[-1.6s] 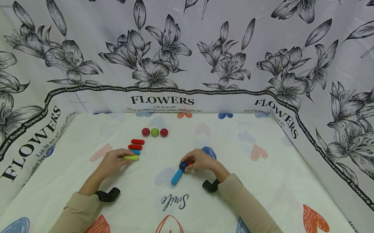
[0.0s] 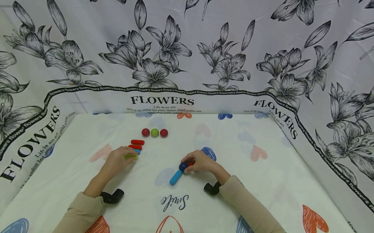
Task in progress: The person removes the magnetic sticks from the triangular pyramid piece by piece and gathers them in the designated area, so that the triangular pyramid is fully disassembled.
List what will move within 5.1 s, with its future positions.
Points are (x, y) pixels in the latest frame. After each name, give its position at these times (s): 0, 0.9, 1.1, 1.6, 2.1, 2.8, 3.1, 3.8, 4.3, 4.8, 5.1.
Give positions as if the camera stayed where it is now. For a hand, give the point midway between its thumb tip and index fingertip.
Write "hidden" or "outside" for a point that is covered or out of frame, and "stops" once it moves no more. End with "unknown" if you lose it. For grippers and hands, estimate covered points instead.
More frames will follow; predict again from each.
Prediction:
light blue magnetic stick: (176, 177) (174, 176) (172, 174) (171, 174) (171, 173) (171, 172) (168, 170) (157, 166) (150, 163) (143, 162) (139, 161)
red magnetic stick: (191, 163) (195, 170) (195, 172) stops
left hand: (131, 158) (153, 166) (157, 170) (166, 173) (169, 175) (169, 174) (166, 172) (156, 168) (147, 166) (140, 164) (136, 163)

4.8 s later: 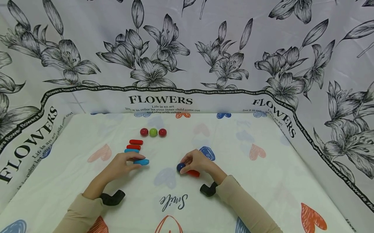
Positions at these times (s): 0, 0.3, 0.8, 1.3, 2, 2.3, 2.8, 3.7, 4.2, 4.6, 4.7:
light blue magnetic stick: (141, 162) (137, 161) (131, 160) stops
red magnetic stick: (192, 173) (192, 173) (192, 172) (192, 173) (193, 172) (193, 172) (193, 172) (190, 174) (188, 175) (184, 175) (183, 175)
left hand: (138, 164) (134, 163) (128, 163) (124, 162) (124, 162) (124, 161) (128, 161) (157, 176) (172, 181) (177, 178) (179, 177)

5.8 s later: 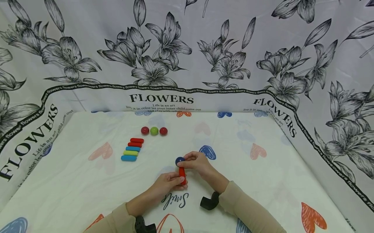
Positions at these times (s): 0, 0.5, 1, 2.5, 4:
dark blue magnetic ball: (180, 162) (182, 153) (181, 145) (175, 132) (175, 132)
right hand: (176, 162) (178, 152) (177, 145) (170, 132) (171, 131)

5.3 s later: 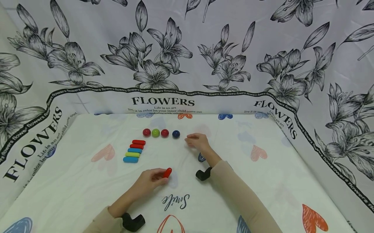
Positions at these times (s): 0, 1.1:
red magnetic stick: (167, 174) (143, 168)
left hand: (164, 177) (140, 172)
right hand: (182, 138) (184, 147)

